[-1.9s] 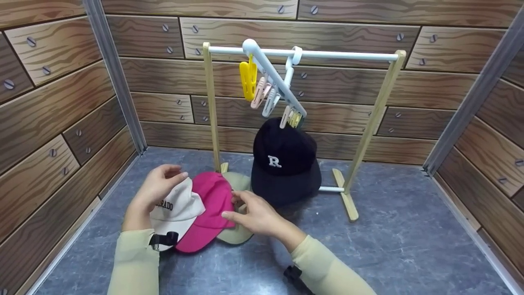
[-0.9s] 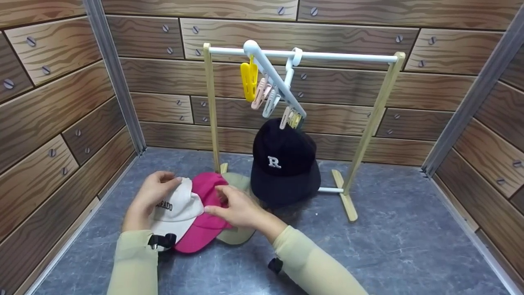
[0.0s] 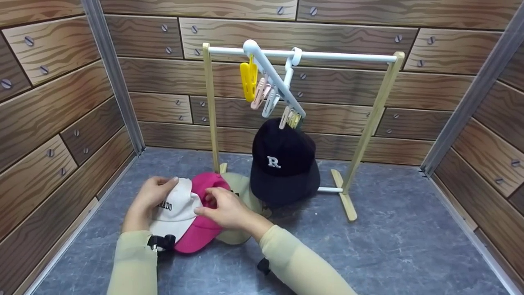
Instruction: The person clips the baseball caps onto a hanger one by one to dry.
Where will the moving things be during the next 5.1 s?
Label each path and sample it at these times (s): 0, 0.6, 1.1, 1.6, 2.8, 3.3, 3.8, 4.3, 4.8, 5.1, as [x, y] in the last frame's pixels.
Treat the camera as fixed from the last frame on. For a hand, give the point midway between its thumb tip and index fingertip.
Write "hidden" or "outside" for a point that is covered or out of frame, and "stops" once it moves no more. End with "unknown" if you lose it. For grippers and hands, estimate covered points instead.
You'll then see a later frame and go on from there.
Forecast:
white Colorado baseball cap: [174, 211] [174, 213] [173, 213] [174, 214] [182, 212] [184, 210] [188, 210] [192, 210] [198, 210] [204, 209]
left hand: [185, 184] [185, 183] [185, 183] [187, 182] [184, 182] [185, 180] [188, 178] [191, 178] [197, 178] [200, 177]
right hand: [210, 204] [204, 204] [199, 206] [202, 211] [208, 198] [209, 195] [214, 193] [219, 192] [226, 192] [231, 190]

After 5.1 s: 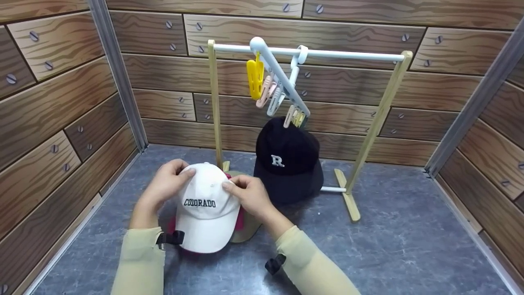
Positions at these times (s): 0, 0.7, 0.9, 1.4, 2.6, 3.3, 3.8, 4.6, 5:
white Colorado baseball cap: [207, 207] [217, 208] [221, 207] [229, 202] [245, 194] [252, 191] [256, 189] [264, 178] [266, 174]
left hand: [204, 175] [214, 175] [217, 174] [223, 170] [235, 162] [243, 161] [248, 158] [255, 147] [258, 143]
right hand: [234, 189] [245, 190] [248, 189] [255, 185] [268, 175] [275, 172] [281, 169] [287, 158] [290, 154]

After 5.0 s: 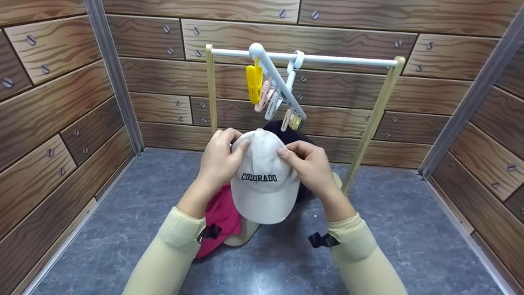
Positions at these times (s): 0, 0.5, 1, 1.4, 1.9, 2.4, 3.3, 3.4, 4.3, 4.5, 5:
white Colorado baseball cap: [264, 177] [266, 174] [267, 173] [268, 173] [268, 169] [266, 165] stops
left hand: [255, 146] [256, 143] [259, 142] [260, 142] [259, 138] stops
right hand: [287, 157] [289, 154] [292, 154] [292, 154] [292, 148] [289, 145] [281, 130] [280, 126] [280, 111] stops

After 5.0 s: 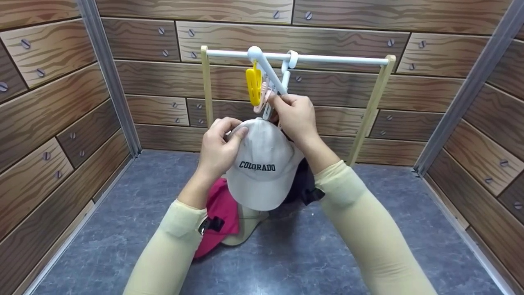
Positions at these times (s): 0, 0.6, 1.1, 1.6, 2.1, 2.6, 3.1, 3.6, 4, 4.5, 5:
white Colorado baseball cap: [261, 165] [263, 164] [265, 163] [268, 162] [269, 162] [272, 163] [277, 164] stops
pale blue clip hanger: [278, 85] [278, 86] [278, 86] [280, 86] [280, 87] [281, 86] [284, 87] [287, 88] [288, 89] [281, 92] [281, 92]
left hand: [254, 134] [255, 131] [255, 131] [257, 129] [257, 128] [262, 127] [265, 133] [268, 137] [267, 139] [263, 145] [256, 151]
right hand: [277, 109] [280, 112] [280, 112] [282, 112] [283, 113] [282, 112] [287, 113] [289, 117] [290, 124] [292, 135] [302, 144]

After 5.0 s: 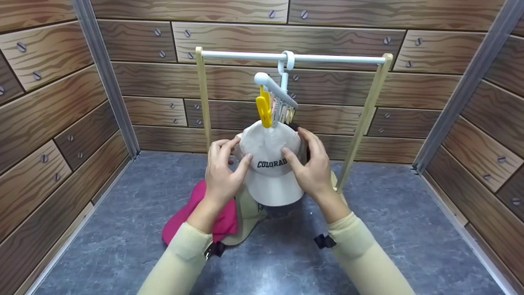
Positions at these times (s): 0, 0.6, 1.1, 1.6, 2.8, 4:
white Colorado baseball cap: [272, 163] [258, 148] stops
left hand: [254, 151] [248, 162] [242, 166] [237, 168] [226, 171] [219, 176]
right hand: [299, 143] [305, 159] [303, 170] [297, 179] [277, 196] [261, 204]

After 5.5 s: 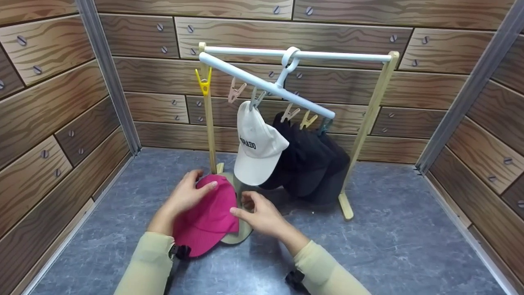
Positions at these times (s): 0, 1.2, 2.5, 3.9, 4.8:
pink baseball cap: [206, 216] [207, 216] [209, 222] [218, 216] [225, 209]
right hand: [246, 203] [240, 202] [242, 209] [246, 198] [251, 193]

